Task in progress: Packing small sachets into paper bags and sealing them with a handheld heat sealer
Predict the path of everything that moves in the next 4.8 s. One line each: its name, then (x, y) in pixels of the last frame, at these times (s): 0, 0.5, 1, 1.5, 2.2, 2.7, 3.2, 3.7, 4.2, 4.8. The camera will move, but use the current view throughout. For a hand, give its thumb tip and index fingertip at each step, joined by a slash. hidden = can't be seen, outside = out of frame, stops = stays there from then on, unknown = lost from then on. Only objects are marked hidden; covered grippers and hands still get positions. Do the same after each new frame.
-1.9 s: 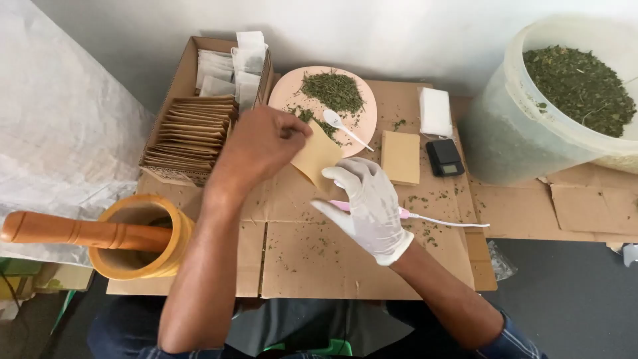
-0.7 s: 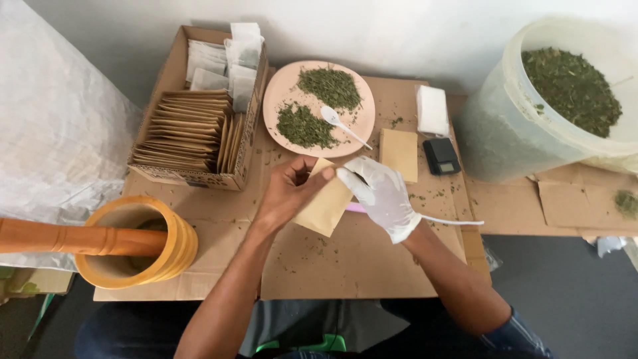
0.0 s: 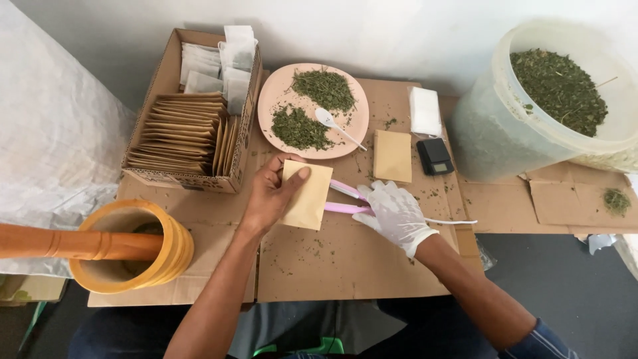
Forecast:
brown paper bag: (306, 195) (319, 200) (320, 211) (322, 194) (324, 197) (325, 198) (324, 205) (325, 207) (325, 200) (322, 193)
pink handheld heat sealer: (359, 202) (364, 184) (349, 190) (348, 181) stops
left hand: (306, 172)/(303, 163) (306, 172)/(324, 167) (309, 174)/(328, 159) (307, 178)/(319, 180) (307, 183)/(321, 183) (323, 185)/(324, 160) (324, 185)/(328, 163) (328, 192)/(327, 163) (328, 195)/(329, 175) (325, 198)/(327, 193)
right hand: (358, 217)/(361, 190) (358, 203)/(362, 171) (351, 202)/(352, 181) (356, 195)/(357, 176) (353, 195)/(354, 176) (351, 195)/(353, 174) (353, 193)/(351, 174) (352, 192)/(349, 172) (352, 188)/(349, 170) (348, 193)/(345, 183)

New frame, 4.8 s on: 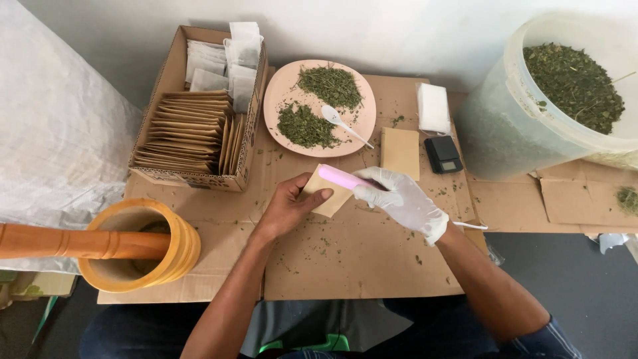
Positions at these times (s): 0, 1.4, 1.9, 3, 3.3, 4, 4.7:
brown paper bag: (328, 191) (324, 202) (322, 201) (275, 162) (292, 166) (316, 169) (254, 103)
pink handheld heat sealer: (350, 182) (347, 182) (347, 181) (357, 189) (363, 189) stops
left hand: (331, 196)/(333, 191) (306, 186)/(316, 183) (306, 185)/(316, 183) (245, 151)/(255, 150) (261, 152)/(272, 151) (280, 155)/(277, 130) (325, 147)/(325, 148)
right hand: (354, 191)/(352, 181) (350, 193)/(350, 178) (350, 192)/(353, 175) (357, 204)/(361, 175) (337, 181)/(331, 166) (335, 175)/(338, 172) (345, 153)/(352, 142)

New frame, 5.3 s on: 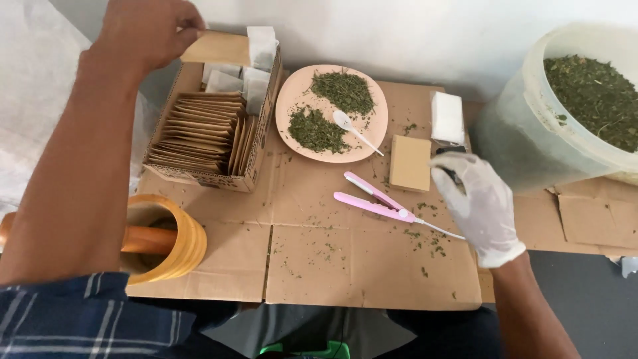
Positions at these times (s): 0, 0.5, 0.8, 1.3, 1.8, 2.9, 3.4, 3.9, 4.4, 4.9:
brown paper bag: (216, 49) (217, 80) (221, 85) (216, 92) hidden hidden hidden hidden hidden hidden
white tea sachet with string: (223, 83) (223, 83) (223, 83) (223, 83) (223, 83) (224, 85) (221, 77) (228, 58) (355, 159) (360, 197)
left hand: (192, 30)/(193, 27) (194, 65)/(196, 63) (196, 75)/(200, 73) (185, 88)/(195, 87) (199, 63)/(213, 65) (207, 89)/(200, 80) (196, 67)/(196, 62) (229, 32)/(234, 30) (359, 128)/(369, 130) (356, 177)/(359, 173)
right hand: (435, 176)/(432, 164) (429, 198)/(425, 189) (425, 199)/(421, 191) (419, 201)/(414, 193) (417, 201)/(412, 193) (417, 199)/(411, 190) (417, 199)/(412, 191) (418, 198)/(415, 189) (373, 174)/(371, 148) (364, 187)/(364, 196)

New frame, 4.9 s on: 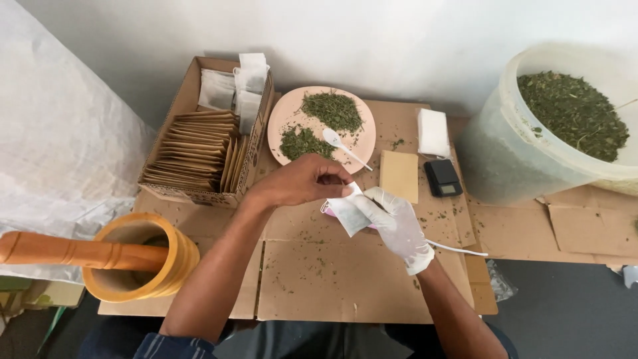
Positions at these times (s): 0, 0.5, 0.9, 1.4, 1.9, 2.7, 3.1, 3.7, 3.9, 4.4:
pink handheld heat sealer: (327, 208) (327, 208) (327, 208) (327, 208) (327, 208) (327, 208) (359, 207) (380, 179) (371, 181) (359, 191)
white tea sachet with string: (351, 210) (347, 209) (348, 216) (357, 214) (369, 209) (348, 213) (316, 199) (315, 189) (330, 202) (344, 223)
left hand: (347, 192)/(350, 188) (326, 200)/(328, 201) (330, 209)/(330, 210) (317, 200)/(319, 204) (334, 230)/(332, 223) (340, 216)/(330, 176) (309, 204)/(301, 167) (308, 191)/(304, 150) (321, 206)/(325, 166) (337, 223)/(347, 184)
right hand: (356, 201)/(357, 210) (351, 202)/(354, 212) (347, 203)/(344, 205) (361, 200)/(358, 199) (377, 193)/(375, 192) (360, 202)/(359, 197) (362, 238)/(376, 206) (385, 217)/(394, 192) (375, 224)/(385, 196) (362, 229)/(368, 206)

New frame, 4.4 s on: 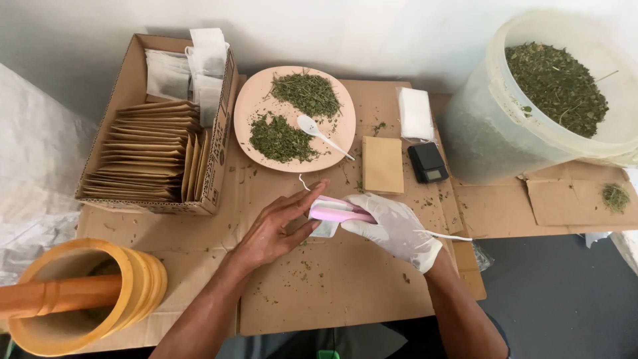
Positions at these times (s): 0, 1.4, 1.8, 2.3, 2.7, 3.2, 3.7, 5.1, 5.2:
left hand: (317, 224)/(325, 182) (321, 227)/(321, 181) (317, 219)/(315, 173) stops

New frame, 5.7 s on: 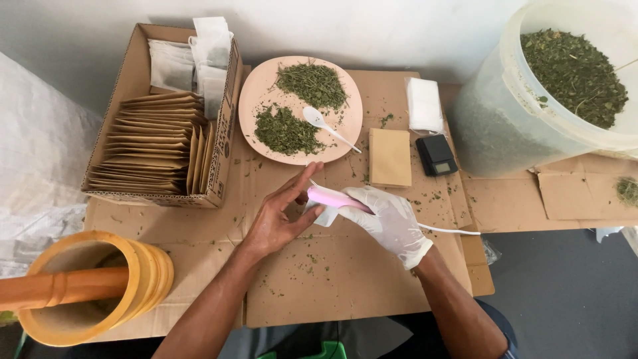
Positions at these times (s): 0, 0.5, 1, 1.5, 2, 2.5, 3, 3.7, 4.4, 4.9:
pink handheld heat sealer: (339, 199) (338, 199) (339, 199) (338, 198) (338, 193) (337, 191) (338, 191) (350, 202) (365, 205) (365, 205)
white tea sachet with string: (323, 212) (322, 212) (323, 212) (322, 212) (321, 210) (321, 208) (320, 207) (297, 179) stops
left hand: (321, 209)/(314, 160) (320, 207)/(314, 160) (319, 207)/(314, 159) (319, 207)/(313, 159) (320, 204)/(310, 158) (320, 202)/(309, 155) (321, 201)/(309, 154) (292, 183)/(270, 137) stops
right hand: (341, 213)/(347, 193) (339, 211)/(346, 190) (339, 213)/(345, 191) (340, 212)/(346, 190) (339, 206)/(343, 187) (337, 202)/(340, 181) (340, 205)/(343, 181) (347, 218)/(354, 188) (397, 189)/(395, 162) (397, 173)/(399, 162)

